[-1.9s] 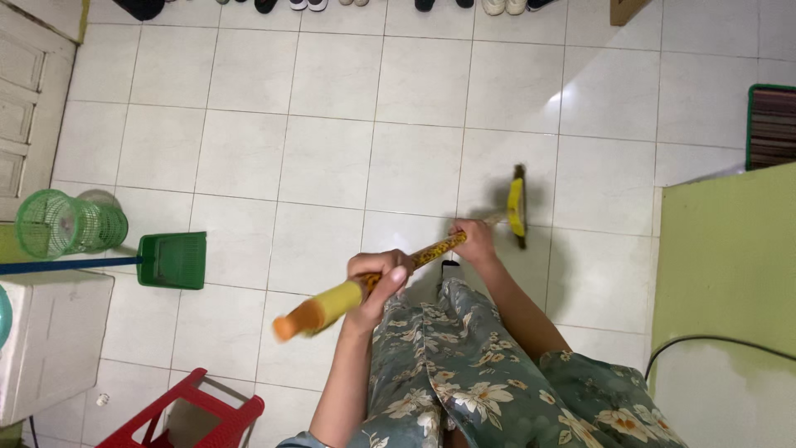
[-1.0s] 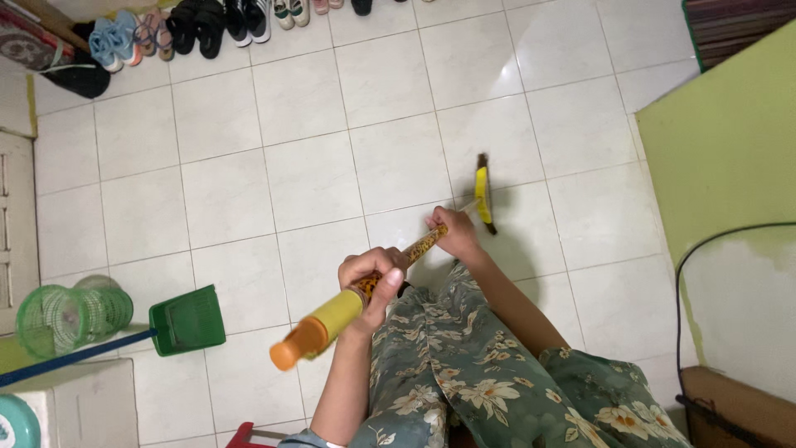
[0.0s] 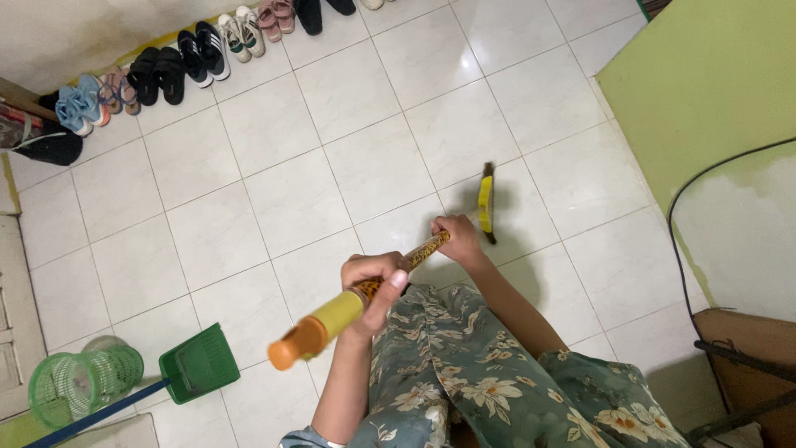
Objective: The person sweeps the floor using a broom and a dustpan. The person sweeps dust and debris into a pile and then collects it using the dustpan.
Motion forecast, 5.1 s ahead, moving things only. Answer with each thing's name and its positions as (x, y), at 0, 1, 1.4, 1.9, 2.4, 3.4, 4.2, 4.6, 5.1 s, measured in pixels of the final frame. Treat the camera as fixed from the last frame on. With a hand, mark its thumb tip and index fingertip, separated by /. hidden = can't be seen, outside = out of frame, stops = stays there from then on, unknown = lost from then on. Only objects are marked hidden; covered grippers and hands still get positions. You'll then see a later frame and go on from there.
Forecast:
broom with yellow head and patterned handle: (432, 245) (541, 292) (571, 288) (573, 308) (583, 322) (582, 377) (587, 425) (603, 431) (668, 436)
left hand: (402, 276)/(383, 298) (584, 340)/(541, 357) (580, 285)/(570, 315) (633, 343)/(607, 380) (596, 355)/(587, 392) (606, 445)/outside outside outside outside
right hand: (429, 228)/(439, 232) (515, 268)/(521, 270) (558, 274)/(557, 272) (534, 281)/(538, 286) (551, 289)/(556, 296) (550, 328)/(557, 336) (553, 363)/(559, 368) (576, 370)/(581, 374) (633, 390)/(634, 384)

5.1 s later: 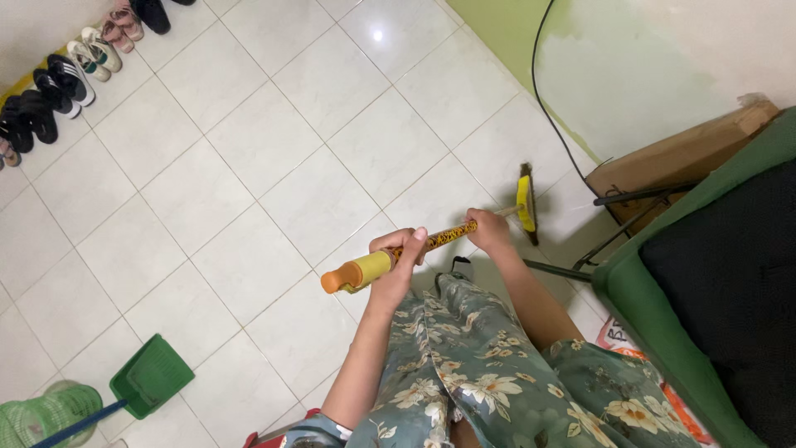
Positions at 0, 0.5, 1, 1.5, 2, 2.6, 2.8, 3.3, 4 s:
broom with yellow head and patterned handle: (455, 233) (460, 236) (474, 241) (448, 240) (384, 256) (341, 258) (343, 260) (325, 261) (237, 232)
left hand: (422, 230)/(416, 262) (471, 248)/(450, 284) (445, 242)/(444, 277) (434, 253)/(425, 289) (377, 283)/(355, 319) (269, 285)/(266, 319) (284, 291)/(272, 325) (269, 294)/(248, 328) (159, 246)/(141, 282)
right hand: (468, 227)/(467, 221) (447, 223)/(454, 227) (475, 230)/(483, 231) (442, 228)/(449, 231) (385, 234)/(395, 236) (366, 239)/(377, 238) (368, 241)/(375, 240) (352, 238)/(360, 237) (273, 219)/(283, 219)

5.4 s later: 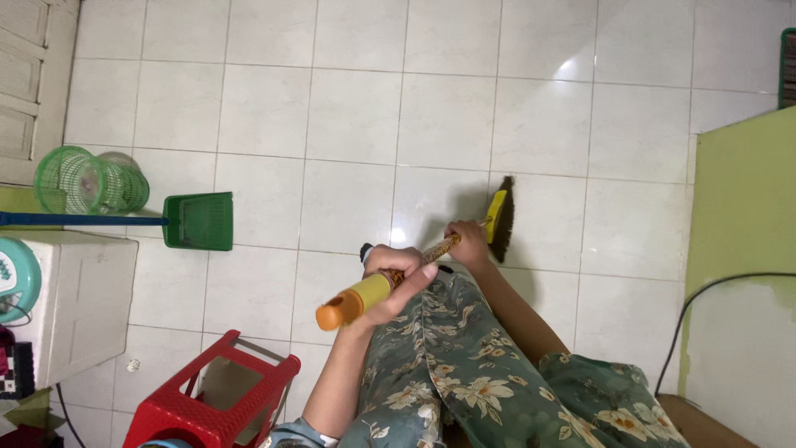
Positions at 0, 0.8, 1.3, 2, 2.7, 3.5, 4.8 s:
broom with yellow head and patterned handle: (439, 249) (374, 179) (357, 185) (350, 147) (363, 100) (422, 70) (337, 85)
left hand: (434, 268)/(395, 288) (298, 163)/(285, 196) (309, 189)/(268, 204) (280, 136)/(262, 167) (345, 66)/(308, 98) (395, 38)/(384, 67) (243, 42)/(255, 88)
right hand: (445, 238)/(449, 236) (400, 184)/(405, 179) (382, 182)/(387, 182) (384, 145)/(385, 139) (379, 120)/(379, 112) (432, 84)/(440, 78) (361, 103)/(366, 106)

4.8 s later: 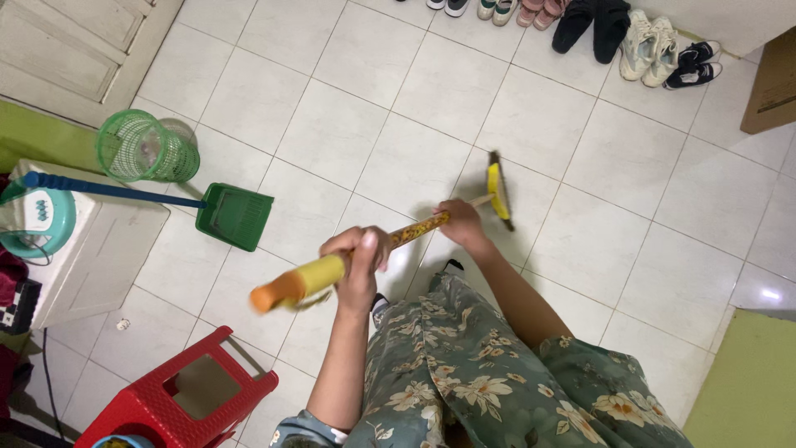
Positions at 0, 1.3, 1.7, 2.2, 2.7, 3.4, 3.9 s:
broom with yellow head and patterned handle: (427, 225) (385, 256) (373, 275) (314, 297) (342, 292) (307, 256) (267, 222)
left hand: (371, 233)/(364, 267) (318, 276)/(312, 298) (321, 314)/(304, 338) (248, 354)/(235, 383) (255, 320)/(257, 345) (234, 280)/(213, 311) (130, 257)/(148, 288)
right hand: (435, 214)/(438, 217) (407, 238)/(411, 239) (393, 248)/(402, 248) (338, 266)/(345, 265) (374, 262)/(383, 265) (339, 239)/(344, 237) (304, 205)/(314, 213)

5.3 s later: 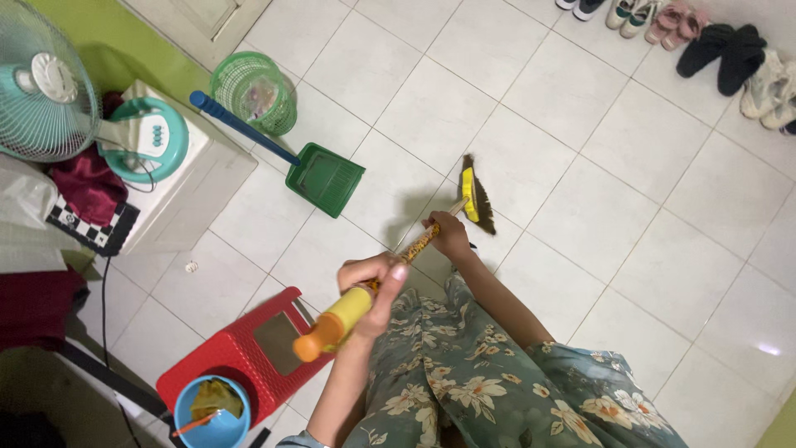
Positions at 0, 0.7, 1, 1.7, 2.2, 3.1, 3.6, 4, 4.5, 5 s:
broom with yellow head and patterned handle: (423, 240) (432, 260) (405, 268) (426, 267) (412, 245) (396, 203) (392, 200) (359, 205) (297, 214) (252, 211)
left hand: (402, 266)/(378, 295) (395, 282)/(373, 304) (374, 307)/(346, 326) (372, 285)/(352, 306) (382, 258)/(349, 273) (371, 200)/(338, 220) (362, 194)/(329, 212) (299, 197)/(271, 215) (210, 217)/(183, 236) (113, 210)/(109, 213)
right hand: (422, 222)/(432, 224) (443, 242)/(455, 245) (415, 245)/(423, 247) (443, 249)/(451, 254) (427, 233)/(433, 237) (408, 200)/(413, 200) (407, 197)/(411, 199) (381, 203)/(387, 207) (334, 209)/(341, 211) (296, 206)/(310, 211)

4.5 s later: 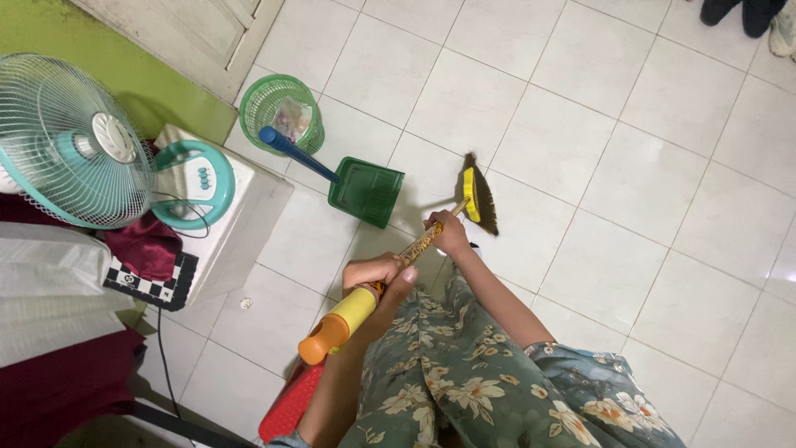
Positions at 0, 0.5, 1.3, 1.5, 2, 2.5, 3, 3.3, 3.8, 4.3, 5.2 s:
broom with yellow head and patterned handle: (424, 240) (390, 247) (442, 230) (444, 229) (432, 229) (419, 215) (410, 210) (424, 221) (462, 243) (479, 252) (484, 222)
green dustpan with long blue handle: (351, 185) (351, 185) (351, 185) (351, 185) (351, 185) (351, 185) (347, 183) (349, 183) (359, 194) (370, 213) (371, 215)
left hand: (414, 268)/(386, 294) (329, 282)/(316, 285) (408, 239)/(401, 264) (410, 241)/(401, 264) (391, 255)/(379, 237) (307, 177)/(299, 161) (287, 165)/(274, 133) (284, 158)/(280, 128) (306, 188)/(303, 173) (334, 211)/(327, 197) (325, 220)/(315, 206)
right hand: (426, 224)/(431, 225) (396, 229)/(410, 232) (446, 222)/(459, 223) (438, 217)/(458, 225) (431, 208)/(446, 214) (417, 189)/(425, 201) (405, 188)/(407, 196) (408, 190)/(409, 201) (439, 201)/(433, 214) (451, 210)/(446, 228) (443, 195)/(440, 217)

